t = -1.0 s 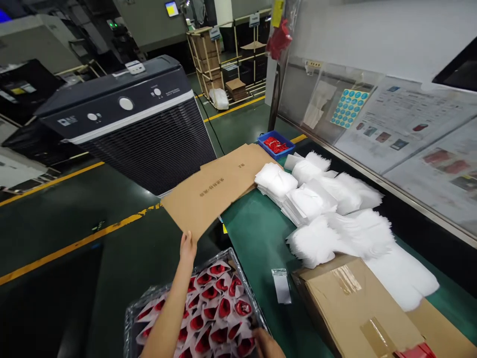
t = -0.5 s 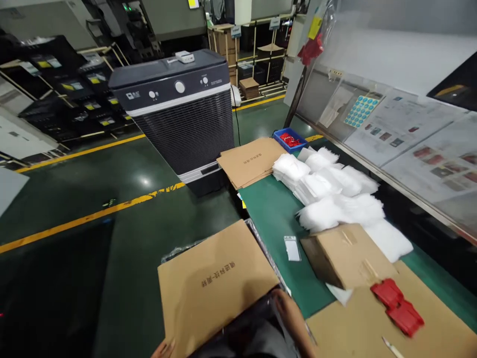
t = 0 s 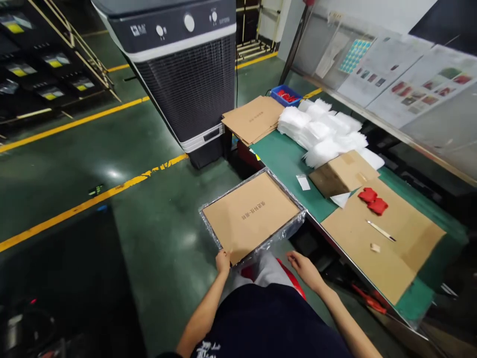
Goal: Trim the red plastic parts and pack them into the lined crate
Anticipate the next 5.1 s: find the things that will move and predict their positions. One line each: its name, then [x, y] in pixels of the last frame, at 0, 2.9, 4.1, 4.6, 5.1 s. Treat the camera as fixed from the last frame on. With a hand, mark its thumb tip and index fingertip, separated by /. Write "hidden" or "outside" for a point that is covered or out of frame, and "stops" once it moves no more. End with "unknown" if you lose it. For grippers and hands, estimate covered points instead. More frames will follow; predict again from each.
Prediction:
brown cardboard sheet with printed text: [252, 215] [242, 206] stops
clear plastic crate liner: [253, 221] [247, 208] [251, 201] [243, 191] [241, 206]
left hand: [231, 251]/[231, 257] [249, 160]/[248, 161] [225, 173]/[234, 155] [235, 164]/[235, 164] [227, 180]/[230, 179]
right hand: [290, 258]/[286, 261] [292, 229]/[287, 231] [232, 161]/[231, 158] [239, 189]/[241, 185] [307, 237]/[306, 241]

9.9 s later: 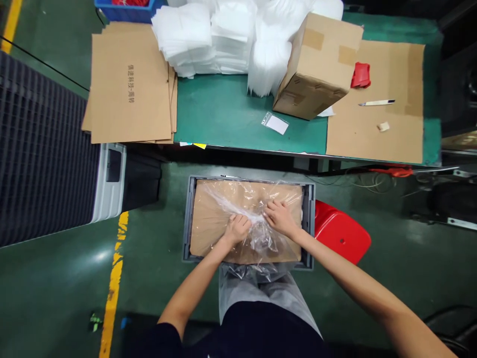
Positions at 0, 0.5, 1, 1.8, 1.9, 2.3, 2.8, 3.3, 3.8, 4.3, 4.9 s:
clear plastic crate liner: [252, 226] [249, 225] [251, 223] [250, 224] [250, 224] [248, 225] [251, 224] [250, 223] [255, 218] [252, 217] [243, 222]
left hand: [246, 225]/[247, 229] [238, 221]/[242, 222] [252, 208]/[255, 217] [252, 219]/[257, 212] [252, 218]/[257, 214] [251, 217]/[256, 217] [246, 223]/[249, 227] [248, 222]/[255, 216] [253, 228]/[255, 228] [248, 226]/[256, 216] [253, 234]/[255, 218]
right hand: [264, 213]/[268, 218] [257, 224]/[252, 224] [252, 223]/[253, 219] [258, 217]/[256, 219] [257, 218]/[255, 220] [257, 215]/[248, 208] [260, 215]/[253, 213] [253, 265]/[248, 258] unknown

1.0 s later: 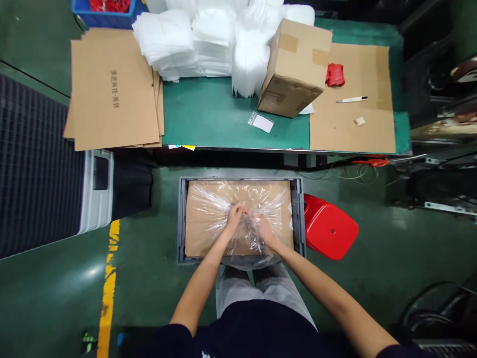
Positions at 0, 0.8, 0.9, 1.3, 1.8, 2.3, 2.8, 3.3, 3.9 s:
left hand: [244, 205]/[248, 213] [245, 216]/[250, 209] [245, 215]/[249, 211] [244, 214]/[248, 213] [240, 220]/[243, 224] [242, 219]/[248, 212] [246, 224]/[248, 224] [242, 223]/[248, 212] [247, 230]/[248, 215]
right hand: [245, 220]/[246, 216] [250, 213]/[249, 215] [250, 214]/[248, 217] [250, 211]/[240, 205] [252, 211]/[245, 210] [249, 261]/[243, 255] unknown

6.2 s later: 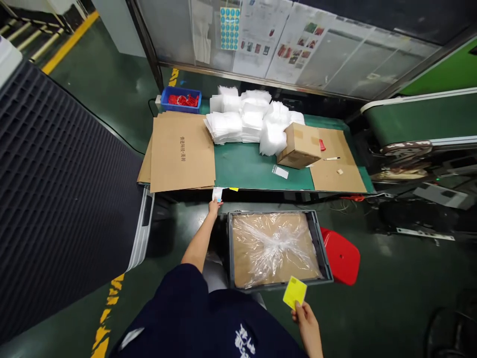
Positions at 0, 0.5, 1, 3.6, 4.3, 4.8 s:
yellow label card: [294, 292] [244, 247] [248, 301] [228, 240] hidden hidden
white label with blue sticker: [218, 195] [243, 269] [234, 310] outside [181, 292] [183, 306]
left hand: [219, 194]/[221, 197] [246, 269]/[244, 259] [240, 303]/[240, 298] outside [187, 297]/[188, 293] [188, 308]/[188, 303]
right hand: [293, 299]/[294, 304] [249, 254]/[241, 243] [251, 291]/[241, 292] [222, 255]/[223, 249] [219, 250]/[219, 245] [224, 247]/[224, 241]

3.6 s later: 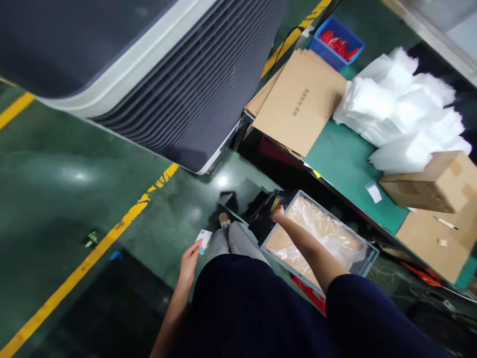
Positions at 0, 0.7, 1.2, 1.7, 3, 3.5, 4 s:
yellow label card: [276, 206] hidden hidden hidden [226, 232] [225, 233] [233, 191]
white label with blue sticker: [203, 241] [238, 214] [233, 222] [232, 223] [228, 227] [229, 227] [239, 186]
left hand: [204, 245]/[203, 240] [240, 218]/[239, 216] [232, 226]/[233, 223] [233, 223]/[233, 224] [228, 233]/[224, 227] [226, 233]/[223, 228] [237, 191]/[233, 187]

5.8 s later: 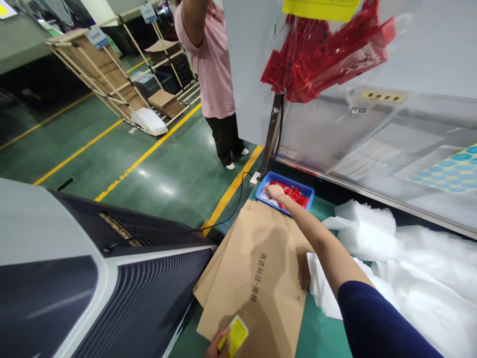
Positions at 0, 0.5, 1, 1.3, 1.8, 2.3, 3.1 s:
yellow label card: hidden [227, 302] outside hidden hidden hidden hidden
white label with blue sticker: hidden [224, 289] outside hidden hidden hidden hidden
small clear plastic pouch: [267, 192] [263, 258] outside hidden hidden hidden hidden
right hand: [261, 188]/[264, 187] [276, 240]/[267, 248] outside unknown

